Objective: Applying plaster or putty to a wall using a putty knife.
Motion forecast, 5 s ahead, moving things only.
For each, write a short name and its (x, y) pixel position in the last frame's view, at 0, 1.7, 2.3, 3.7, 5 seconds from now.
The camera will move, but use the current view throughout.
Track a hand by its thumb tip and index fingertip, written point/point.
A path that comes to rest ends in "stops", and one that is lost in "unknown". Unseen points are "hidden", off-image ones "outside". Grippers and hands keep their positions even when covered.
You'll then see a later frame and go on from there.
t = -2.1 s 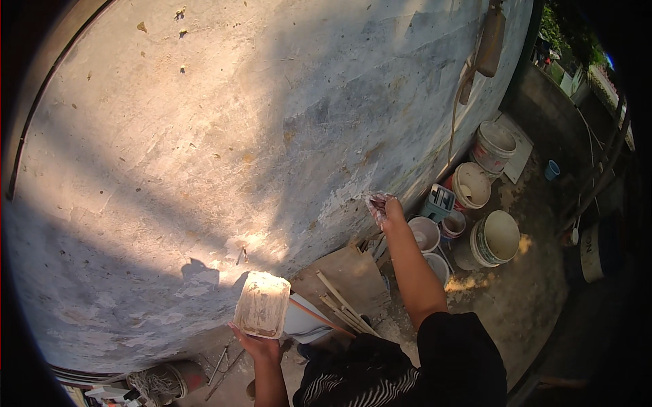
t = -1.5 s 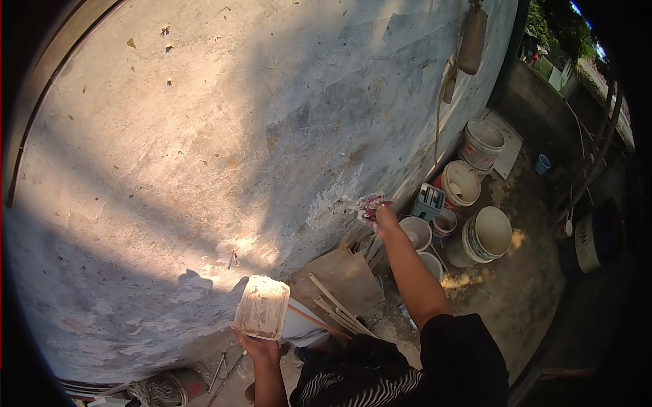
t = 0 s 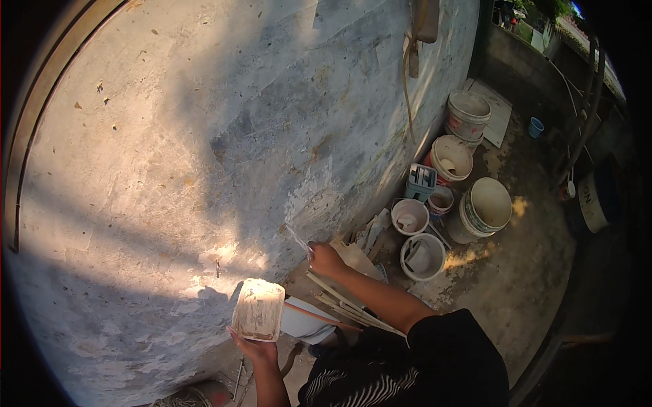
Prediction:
rectangular plastic putty tub: (259, 310) hidden (247, 329) hidden hidden
red putty knife: (301, 242) (319, 211) (302, 224) (309, 215) (339, 218)
right hand: (309, 255)/(309, 248) (319, 227)/(322, 221) (303, 239)/(306, 230) (310, 231)/(312, 224) (331, 232)/(331, 227)

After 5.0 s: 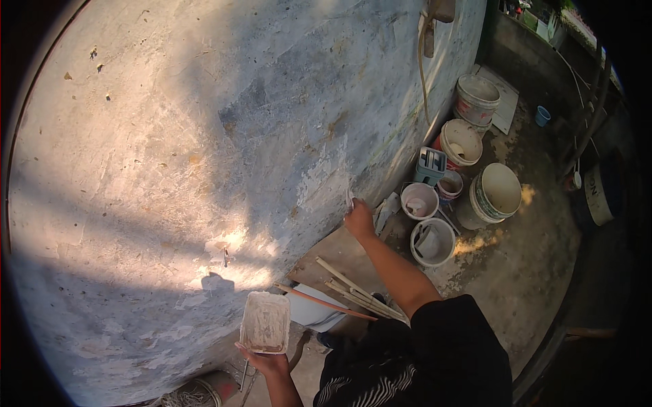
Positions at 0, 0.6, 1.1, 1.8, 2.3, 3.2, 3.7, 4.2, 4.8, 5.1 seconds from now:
red putty knife: (350, 201) (326, 196) (341, 202) (333, 204) (329, 205) (327, 200) (330, 197) (324, 200) (321, 219) (312, 215)
right hand: (343, 216)/(342, 210) (325, 213)/(326, 209) (340, 203)/(335, 206) (336, 212)/(333, 209) (328, 213)/(326, 209) (326, 203)/(323, 199) (328, 204)/(326, 198) (322, 205)/(319, 200) (322, 217)/(318, 214) (315, 214)/(313, 219)

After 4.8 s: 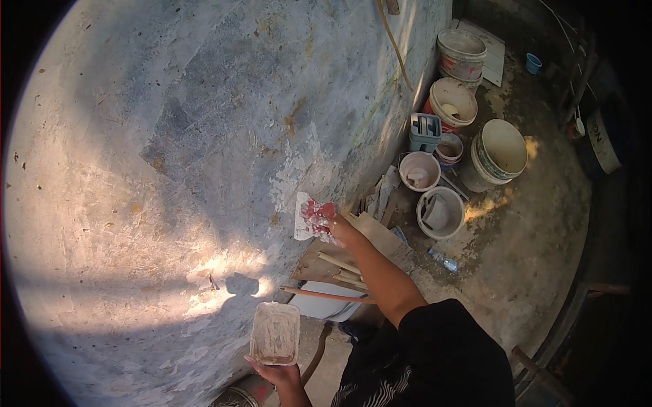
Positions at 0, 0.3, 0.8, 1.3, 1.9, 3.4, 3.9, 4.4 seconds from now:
rectangular plastic putty tub: (276, 334) (276, 333) (275, 335) (279, 331) hidden hidden (283, 352) (266, 368)
red putty knife: (312, 216) (302, 213) (321, 187) (323, 198) (294, 206) (318, 193) (333, 179) (332, 199)
right hand: (312, 214)/(309, 211) (305, 212)/(303, 217) (326, 200)/(325, 188) (322, 215)/(322, 208) (304, 223)/(302, 220) (319, 214)/(320, 209) (330, 198)/(332, 191) (322, 215)/(324, 206)

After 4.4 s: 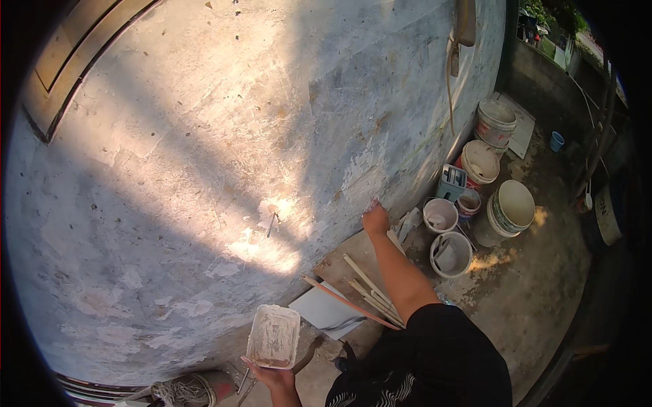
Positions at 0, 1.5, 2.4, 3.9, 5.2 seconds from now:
rectangular plastic putty tub: (273, 337) (292, 316) (251, 321) (250, 348) (269, 356)
red putty knife: (374, 202) (379, 228) (284, 291) (297, 362) (283, 341)
left hand: (241, 358)/(254, 337) (260, 340)/(270, 316) (253, 383)/(226, 337) (257, 382)/(248, 338) (268, 374)/(258, 342)
right hand: (362, 213)/(365, 207) (386, 224)/(384, 219) (301, 287)/(294, 276) (303, 352)/(302, 350) (298, 336)/(290, 329)

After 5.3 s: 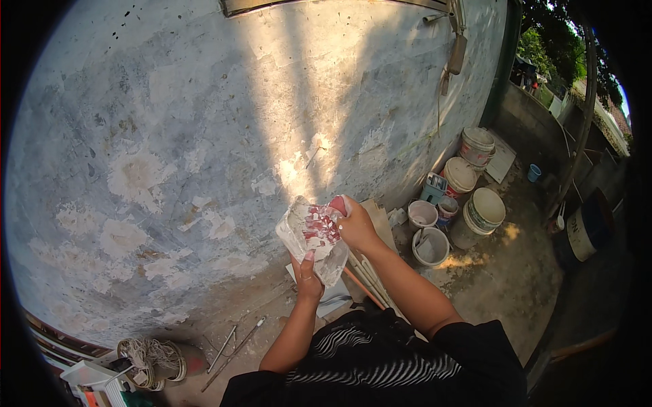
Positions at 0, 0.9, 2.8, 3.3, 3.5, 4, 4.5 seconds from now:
rectangular plastic putty tub: (310, 241) (308, 245) (326, 222) (318, 219) (319, 222) stops
red putty knife: (322, 225) (316, 222) (387, 199) (379, 178) (375, 172) (378, 172) (381, 179)
left hand: (306, 254)/(298, 233) (285, 251)/(304, 235) (307, 212)/(320, 215) (301, 210)/(310, 213) (301, 213)/(310, 216) (307, 210)/(314, 214) (305, 215)/(314, 219)
right hand: (339, 218)/(333, 208) (320, 208)/(324, 201) (390, 198)/(385, 195) (380, 181)/(380, 180) (376, 180)/(376, 179) (379, 180)/(378, 179) (382, 181)/(383, 180)

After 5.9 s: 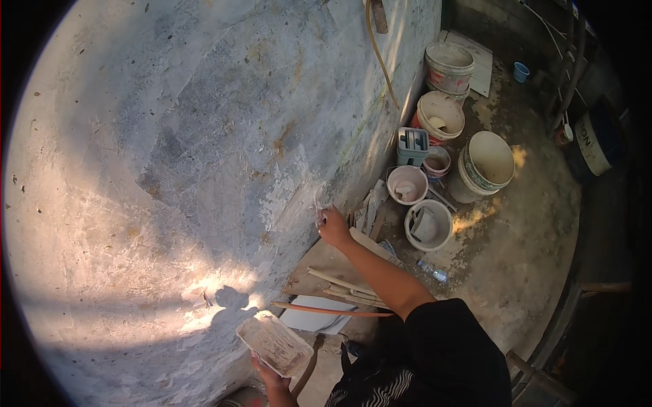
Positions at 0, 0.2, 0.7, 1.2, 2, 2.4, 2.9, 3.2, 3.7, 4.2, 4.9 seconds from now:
rectangular plastic putty tub: (275, 344) (273, 345) (273, 350) (272, 355) (276, 356) (274, 359) (275, 355) (276, 353) hidden hidden (272, 364)
red putty knife: (319, 212) (343, 199) (329, 209) (330, 200) (299, 237) (306, 215) (307, 211) (323, 211) (336, 225) (332, 220) (326, 213)
right hand: (323, 219)/(323, 214) (339, 208)/(339, 204) (334, 221)/(333, 215) (332, 212)/(331, 203) (309, 247)/(308, 243) (312, 232)/(313, 227) (311, 226)/(311, 221) (326, 217)/(324, 212) (336, 224)/(335, 221) (337, 218)/(335, 216) (335, 210)/(332, 206)

